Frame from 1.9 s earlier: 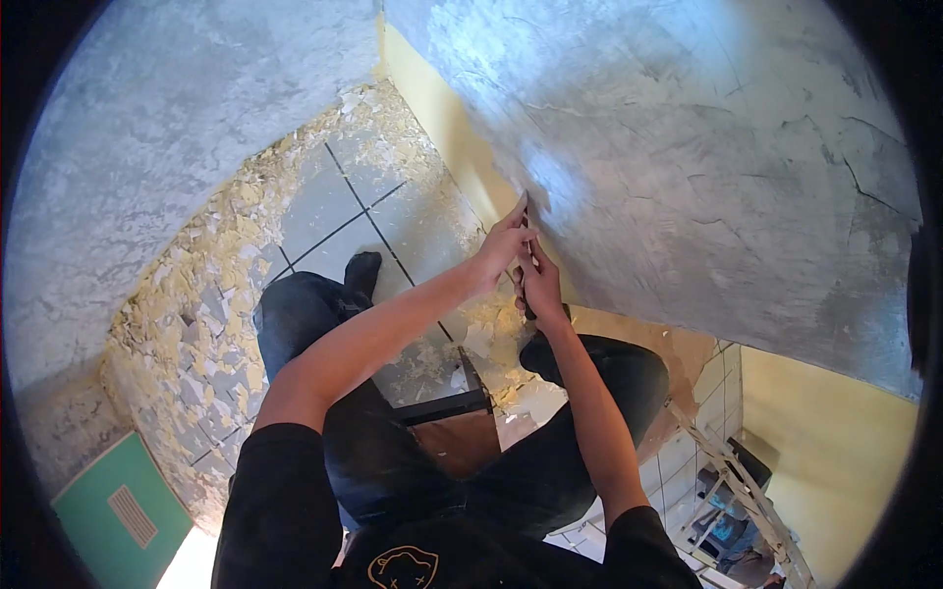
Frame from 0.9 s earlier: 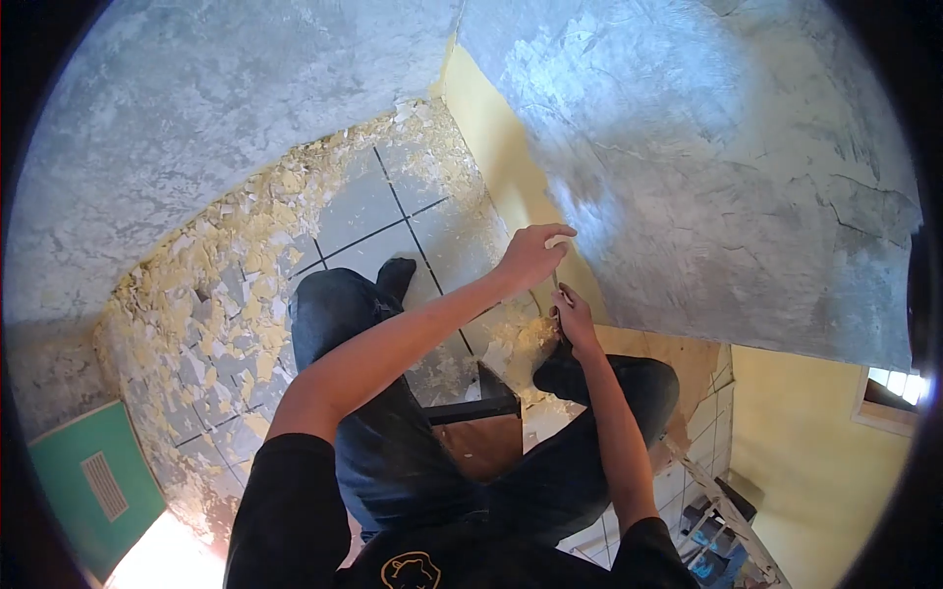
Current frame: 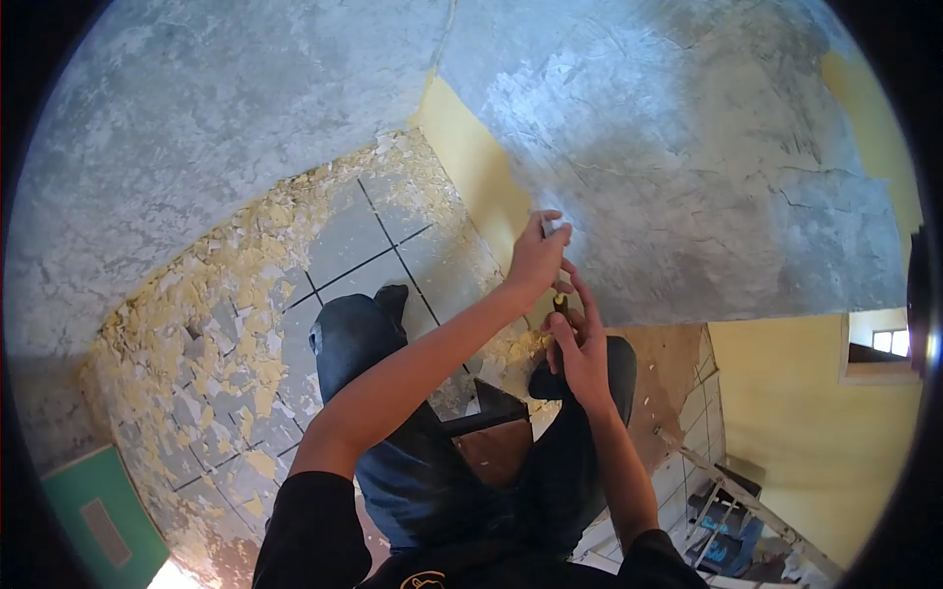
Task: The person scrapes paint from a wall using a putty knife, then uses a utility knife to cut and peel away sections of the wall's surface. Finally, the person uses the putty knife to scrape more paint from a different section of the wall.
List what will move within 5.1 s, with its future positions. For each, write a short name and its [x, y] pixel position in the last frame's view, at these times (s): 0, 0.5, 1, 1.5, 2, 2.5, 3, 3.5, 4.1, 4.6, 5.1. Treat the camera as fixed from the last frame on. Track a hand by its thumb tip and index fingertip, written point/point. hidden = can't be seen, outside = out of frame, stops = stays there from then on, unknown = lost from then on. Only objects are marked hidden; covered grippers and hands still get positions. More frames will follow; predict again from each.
putty knife with black and yellow handle: [560, 283] [557, 236] [552, 231] [548, 235] [547, 235] [544, 233] [549, 245] [545, 239] [542, 231] [560, 275] [579, 427]
left hand: [572, 227]/[561, 220] [576, 237]/[550, 217] [556, 218]/[542, 212] [545, 215]/[537, 208] [545, 221]/[539, 209] [546, 224]/[542, 215] [544, 220]/[539, 208] [546, 217]/[537, 207] [541, 210]/[536, 206] [537, 237]/[528, 220] [419, 318]/[424, 310]
right hand: [559, 313]/[575, 278] [551, 243]/[552, 224] [540, 253]/[546, 232] [545, 238]/[546, 231] [535, 233]/[541, 228] [534, 239]/[542, 229] [537, 245]/[541, 234] [536, 236]/[542, 225] [537, 230]/[539, 221] [561, 302]/[568, 273] [583, 455]/[570, 422]

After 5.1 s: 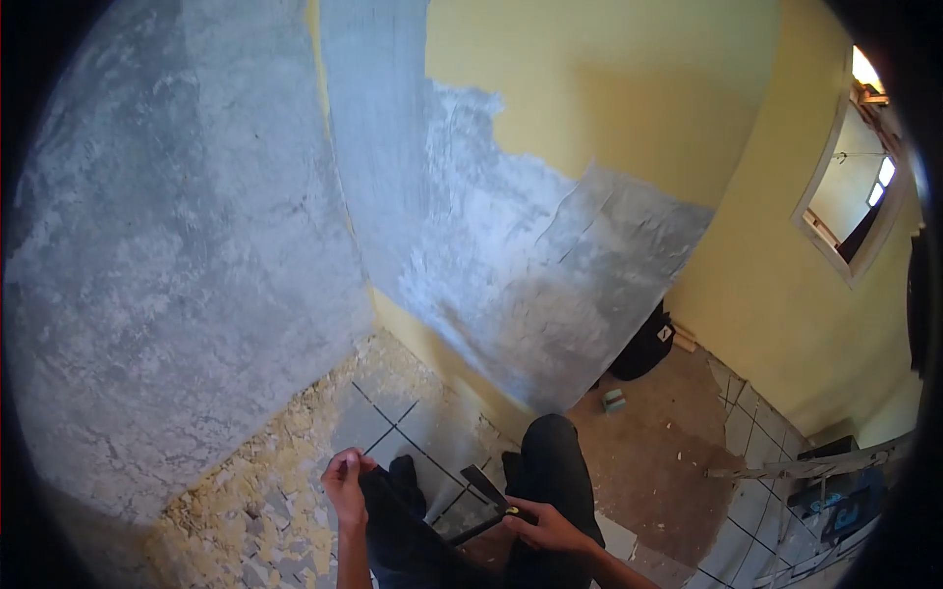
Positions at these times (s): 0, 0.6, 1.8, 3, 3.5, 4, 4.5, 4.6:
putty knife with black and yellow handle: [502, 504] [499, 517] [438, 496] [440, 514] [425, 505] [455, 376] outside outside
left hand: [358, 455]/[360, 451] [456, 483]/[450, 470] [382, 476]/[372, 472] [387, 499]/[375, 499] [377, 491]/[369, 487] [407, 356]/[398, 353] outside outside
right hand: [506, 522]/[502, 503] [511, 545]/[500, 512] unknown

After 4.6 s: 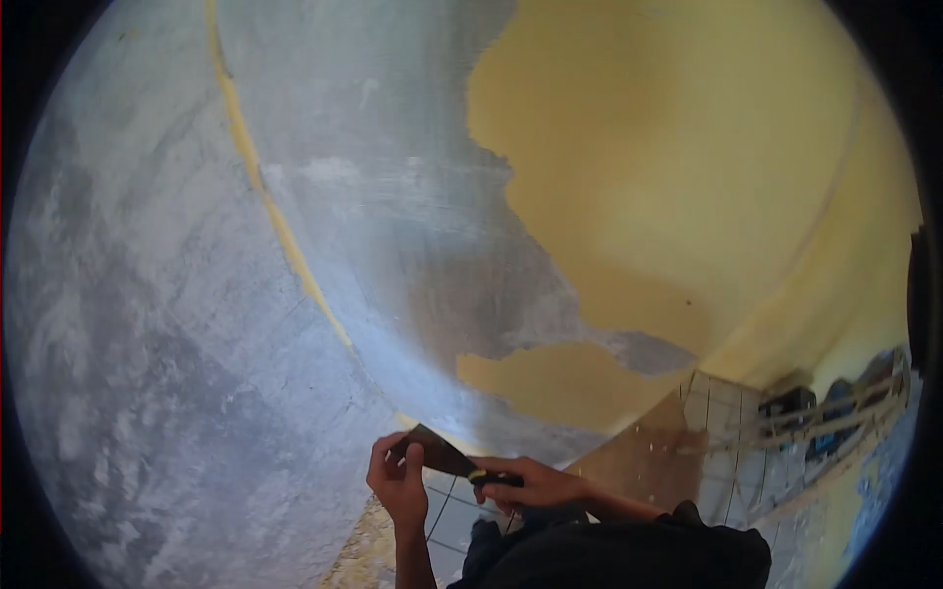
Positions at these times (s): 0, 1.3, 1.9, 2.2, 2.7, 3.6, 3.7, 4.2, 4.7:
putty knife with black and yellow handle: [466, 468] [609, 407] [649, 405] [645, 402] [647, 402] [635, 389] stops
left hand: [414, 443]/[401, 433] [610, 403]/[592, 367] [659, 405]/[642, 372] [653, 397]/[630, 365] [651, 398]/[631, 366] [650, 390]/[628, 359] stops
right hand: [479, 488]/[458, 456] [610, 436]/[598, 409] [654, 427]/[642, 404] [652, 419]/[639, 404] [649, 426]/[638, 403] [648, 411]/[632, 397] [649, 417]/[634, 401] stops

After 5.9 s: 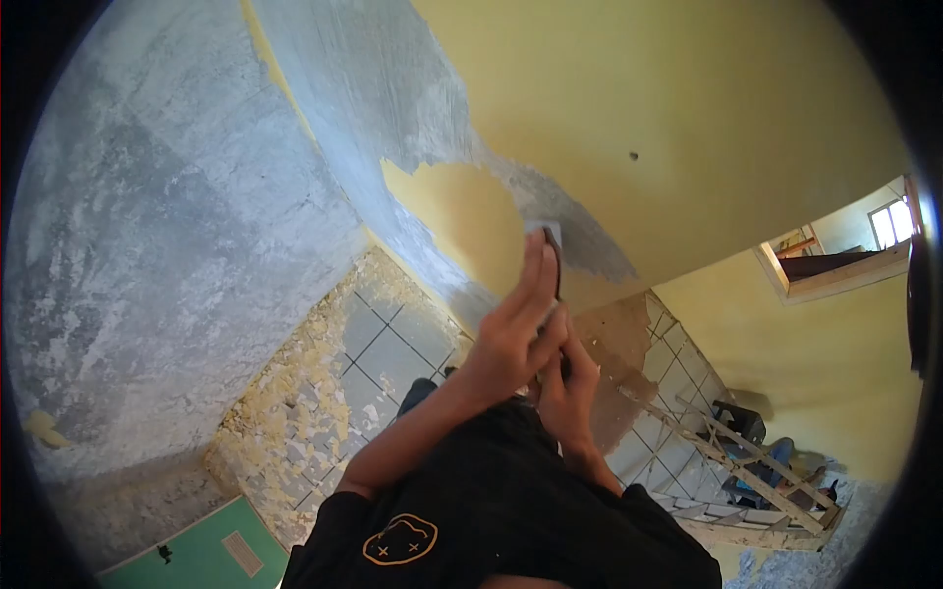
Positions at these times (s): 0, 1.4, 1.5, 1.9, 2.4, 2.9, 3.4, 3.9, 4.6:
putty knife with black and yellow handle: [553, 302] [547, 269] [548, 276] [544, 283] [551, 277] [541, 265] [524, 252] [545, 280] [546, 279]
left hand: [559, 308]/[553, 247] [557, 273]/[544, 210] [559, 280]/[547, 216] [555, 294]/[542, 224] [552, 280]/[543, 212] [549, 271]/[539, 208] [533, 255]/[514, 191] [554, 287]/[541, 222] [552, 288]/[542, 224]
right hand: [545, 341]/[550, 303] [545, 307]/[534, 287] [549, 314]/[538, 293] [536, 325]/[541, 290] [545, 314]/[550, 276] [540, 303]/[545, 264] [527, 294]/[527, 255] [538, 321]/[540, 287] [540, 314]/[535, 288]

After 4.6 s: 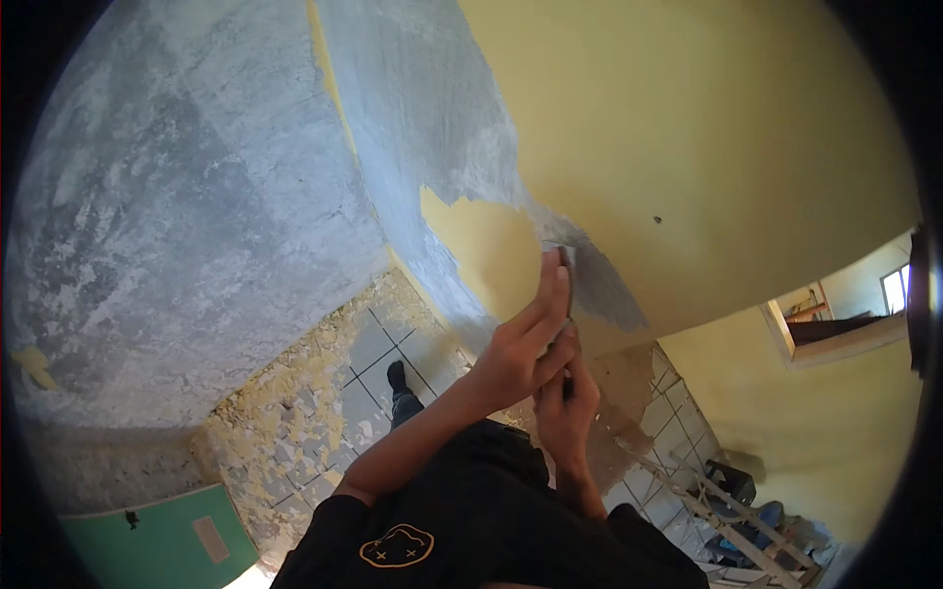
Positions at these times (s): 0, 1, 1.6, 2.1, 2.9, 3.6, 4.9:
putty knife with black and yellow handle: [564, 320] [562, 310] [545, 286] [559, 308] [555, 300] [563, 317] [553, 297]
left hand: [569, 328]/[568, 268] [572, 325]/[564, 257] [553, 310]/[545, 243] [566, 331]/[563, 263] [561, 318]/[558, 254] [569, 326]/[567, 266] [557, 310]/[552, 245]
right hand: [554, 351]/[552, 327] [557, 346]/[548, 338] [540, 327]/[538, 315] [552, 344]/[553, 322] [547, 347]/[555, 314] [558, 358]/[553, 332] [542, 344]/[552, 311]

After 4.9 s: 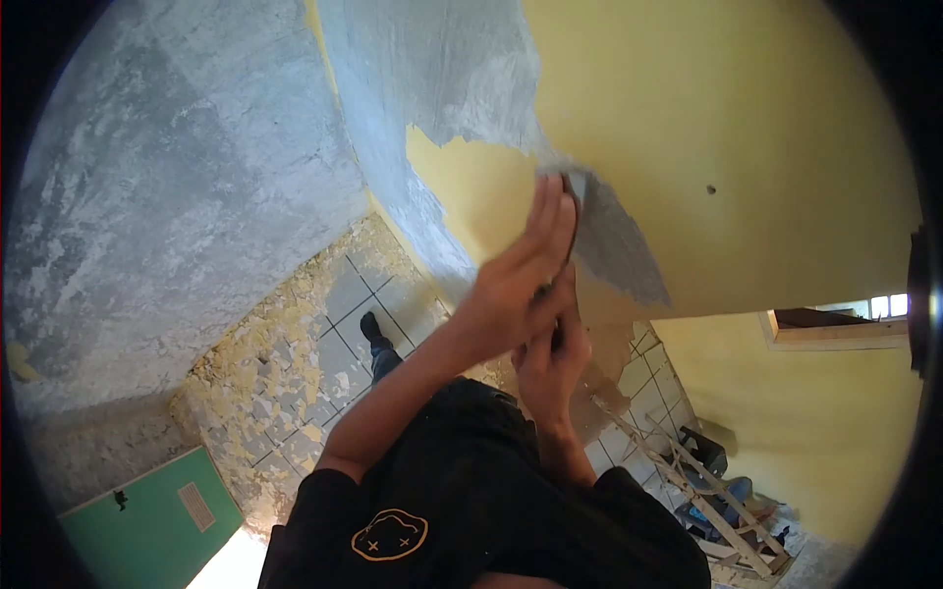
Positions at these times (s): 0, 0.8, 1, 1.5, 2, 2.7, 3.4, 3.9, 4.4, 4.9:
putty knife with black and yellow handle: [561, 259] [568, 255] [576, 271] [563, 254] [562, 249] [561, 239] [574, 281] [565, 301] [508, 313] [513, 319]
left hand: [566, 274]/[569, 200] [575, 266]/[579, 193] [575, 272]/[588, 201] [571, 272]/[577, 201] [571, 257]/[579, 189] [571, 250]/[576, 178] [590, 294]/[588, 231] [568, 273]/[552, 211] outside/[683, 565] outside
right hand: [544, 311]/[556, 273] [553, 301]/[564, 265] [559, 305]/[567, 269] [549, 304]/[561, 267] [541, 287]/[557, 251] [546, 283]/[556, 249] [566, 331]/[570, 300] [537, 438]/[553, 344] [510, 430]/[504, 361] [529, 447]/[523, 349]

